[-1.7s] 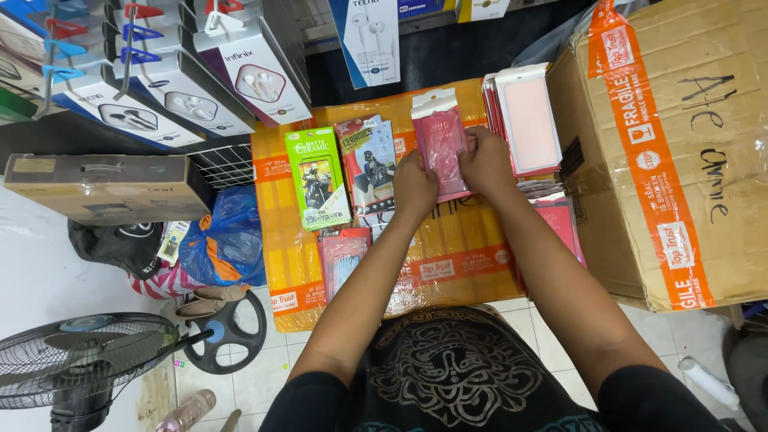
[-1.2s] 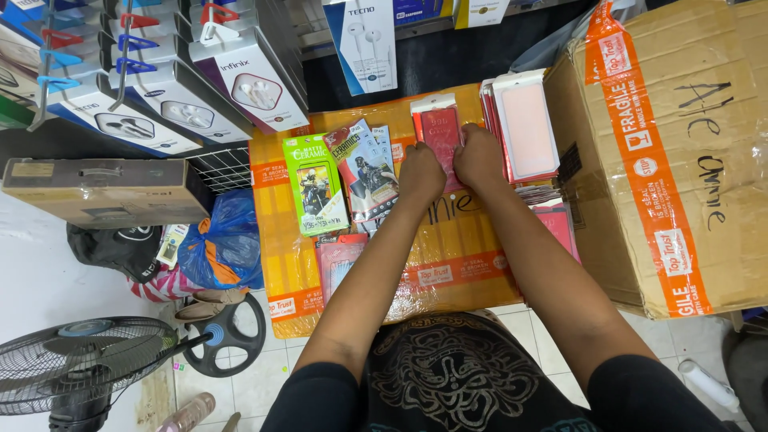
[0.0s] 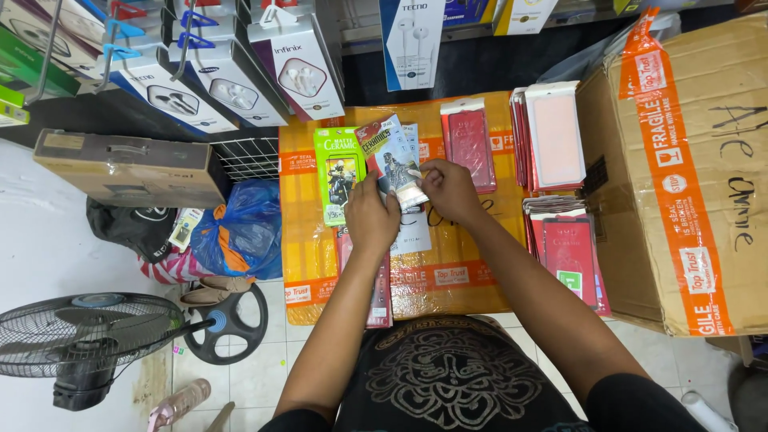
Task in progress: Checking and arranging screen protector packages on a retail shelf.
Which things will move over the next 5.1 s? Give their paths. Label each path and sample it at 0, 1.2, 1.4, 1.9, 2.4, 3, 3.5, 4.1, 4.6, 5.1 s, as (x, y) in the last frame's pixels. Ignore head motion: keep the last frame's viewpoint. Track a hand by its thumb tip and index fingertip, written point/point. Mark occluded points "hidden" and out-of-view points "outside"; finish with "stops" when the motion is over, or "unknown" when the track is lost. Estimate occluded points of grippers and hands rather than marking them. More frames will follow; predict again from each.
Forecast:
Ceramics package with soldier picture and red back: (394, 163) (451, 225) (461, 220) (451, 224) (414, 232) (421, 234) (425, 235) (432, 234) (456, 249) (432, 217)
pale pink screen protector: hidden hidden hidden hidden hidden hidden hidden (499, 203) (500, 185) (476, 222)
left hand: (391, 194)/(374, 172) (433, 252)/(432, 222) (455, 265)/(453, 227) (444, 266)/(430, 226) (421, 261)/(390, 204) (424, 261)/(398, 210) (425, 258)/(406, 209) (444, 259)/(417, 204) (433, 258)/(439, 211) (424, 236)/(429, 214)
right hand: (418, 181)/(421, 170) (482, 236)/(486, 217) (463, 240)/(462, 220) (460, 254)/(455, 233) (452, 243)/(462, 213) (483, 234)/(497, 211) (464, 249)/(467, 245) (541, 209)/(550, 197) (517, 202)/(520, 198) (505, 218)/(507, 214)

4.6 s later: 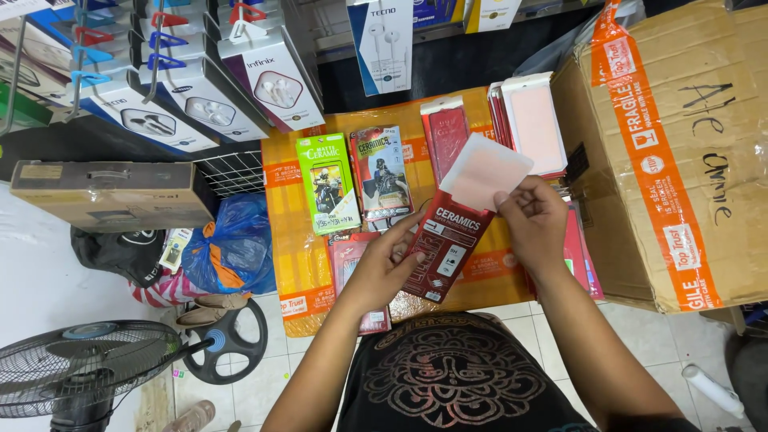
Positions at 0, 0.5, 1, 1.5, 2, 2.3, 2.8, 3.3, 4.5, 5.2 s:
Ceramics package with soldier picture and red back: (444, 246) (418, 217) (439, 210) (437, 210) (438, 212) (447, 185) (449, 154) (449, 148) stops
pale pink screen protector: (482, 180) (461, 218) (444, 225) (439, 225) (439, 226) (450, 199) (452, 164) (452, 158) stops
Ceramics package with soldier picture and red back: (380, 173) (380, 173) (380, 173) (380, 173) (380, 173) (380, 173) (380, 173) (380, 173) (378, 173) (415, 204)
left hand: (423, 257)/(424, 210) (413, 236)/(416, 214) (412, 236)/(419, 214) (421, 238)/(421, 213) (421, 240)/(419, 215) (431, 212)/(419, 190) (441, 176)/(427, 171) (442, 172)/(426, 163) (378, 196)/(353, 172) (400, 224)/(401, 211)
right hand: (501, 195)/(503, 191) (490, 212)/(492, 208) (466, 216)/(471, 215) (463, 230)/(469, 208) (462, 229)/(468, 210) (467, 201)/(473, 190) (469, 163)/(476, 156) (468, 159)/(473, 155) (401, 186)/(409, 176) (448, 217)/(445, 220)

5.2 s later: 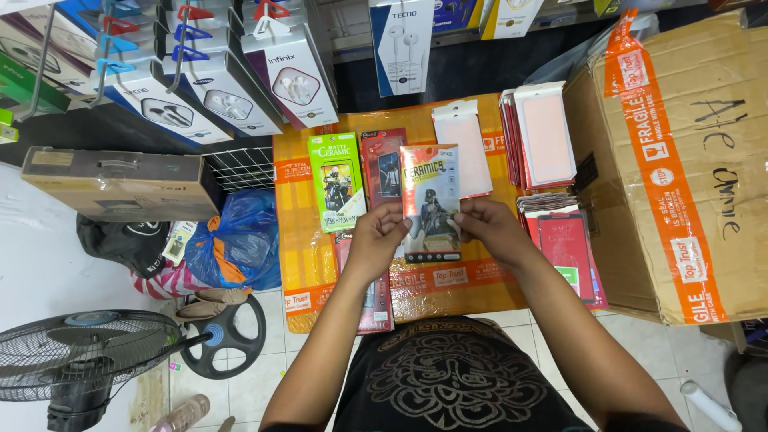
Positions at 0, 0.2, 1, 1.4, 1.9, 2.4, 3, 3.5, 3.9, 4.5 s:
Ceramics package with soldier picture and red back: (431, 203) (446, 215) (454, 219) (442, 227) (438, 232) (444, 234) (441, 236) (439, 239) (431, 235) (449, 254)
pale pink screen protector with wipe sachets: hidden hidden hidden hidden hidden hidden hidden hidden (479, 215) (487, 195)
left hand: (410, 224)/(412, 210) (421, 234)/(423, 220) (455, 272)/(436, 223) (429, 268)/(410, 202) (432, 266)/(410, 210) (433, 271)/(412, 214) (429, 264)/(407, 217) (424, 262)/(412, 222) (421, 263)/(404, 215) (427, 264)/(424, 237)
right hand: (458, 219)/(455, 221) (472, 232)/(467, 234) (466, 253)/(457, 221) (463, 248)/(460, 242) (471, 237)/(486, 203) (499, 222)/(489, 214) (491, 231)/(496, 220) (467, 238)/(467, 228) (506, 214)/(505, 213) (498, 211)/(497, 208)

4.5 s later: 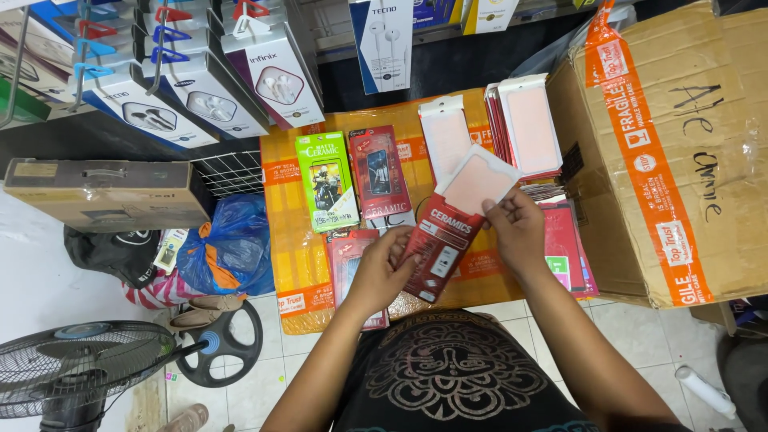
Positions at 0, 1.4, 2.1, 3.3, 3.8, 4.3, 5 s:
Ceramics package with soldier picture and red back: (438, 247) (442, 225) (443, 223) (450, 147) stops
pale pink screen protector with wipe sachets: (476, 188) (443, 237) (444, 233) (451, 155) stops
left hand: (419, 260)/(415, 233) (423, 249)/(421, 235) (424, 245)/(422, 232) (442, 165)/(431, 160) (447, 163)/(430, 157) (450, 167)/(434, 159) (390, 206)/(366, 180)
right hand: (487, 204)/(486, 201) (468, 220)/(474, 216) (465, 230)/(467, 224) (468, 148)/(475, 148) (467, 146)/(470, 152) (469, 150)/(480, 135) (401, 186)/(405, 178)

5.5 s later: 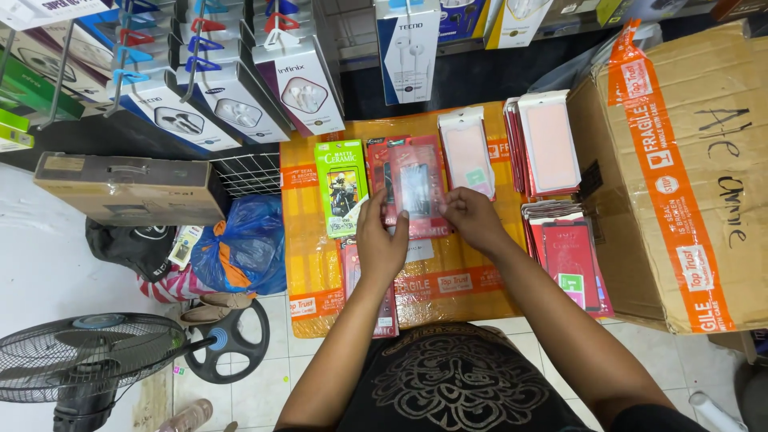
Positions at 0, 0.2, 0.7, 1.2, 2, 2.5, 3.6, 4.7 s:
red Ceramic package with phone picture: (416, 190) (428, 207) (445, 239) (446, 240) (435, 249) (433, 251) (438, 252) (428, 248)
left hand: (402, 212)/(385, 189) (408, 231)/(408, 215) (420, 263)/(423, 255) (450, 293)/(433, 252) (436, 280)/(409, 223) (431, 283)/(408, 227) (430, 277)/(409, 230) (428, 273)/(404, 223)
right hand: (441, 208)/(443, 207) (454, 228)/(455, 226) (474, 251)/(475, 248) (445, 275)/(439, 241) (459, 267)/(462, 237) (460, 260)/(467, 224) (482, 251)/(486, 238) (519, 218)/(514, 217)

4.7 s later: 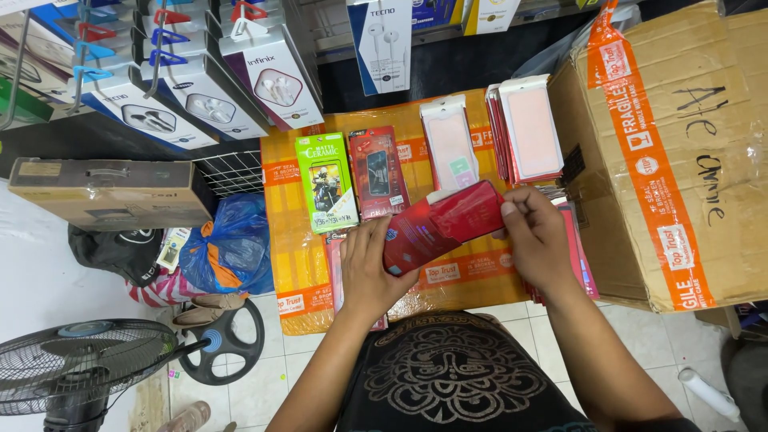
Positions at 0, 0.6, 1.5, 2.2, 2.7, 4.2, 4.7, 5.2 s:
red Ceramic package with phone picture: (414, 239) (436, 253) (437, 231) (435, 229) (443, 187) (448, 145) stops
red screen protector: (464, 214) (489, 184) (440, 240) (437, 236) (447, 194) (450, 152) stops
left hand: (416, 264)/(389, 215) (411, 259)/(414, 233) (417, 255)/(418, 242) (417, 250)/(418, 237) (428, 205)/(421, 189) (366, 196)/(355, 182) (371, 199)/(356, 184) (384, 194)/(355, 172)
right hand: (504, 205)/(499, 204) (501, 195)/(502, 196) (457, 233)/(465, 216) (458, 241)/(463, 214) (464, 195)/(472, 176) (400, 185)/(406, 172) (399, 189)/(402, 177) (399, 182)/(404, 180)

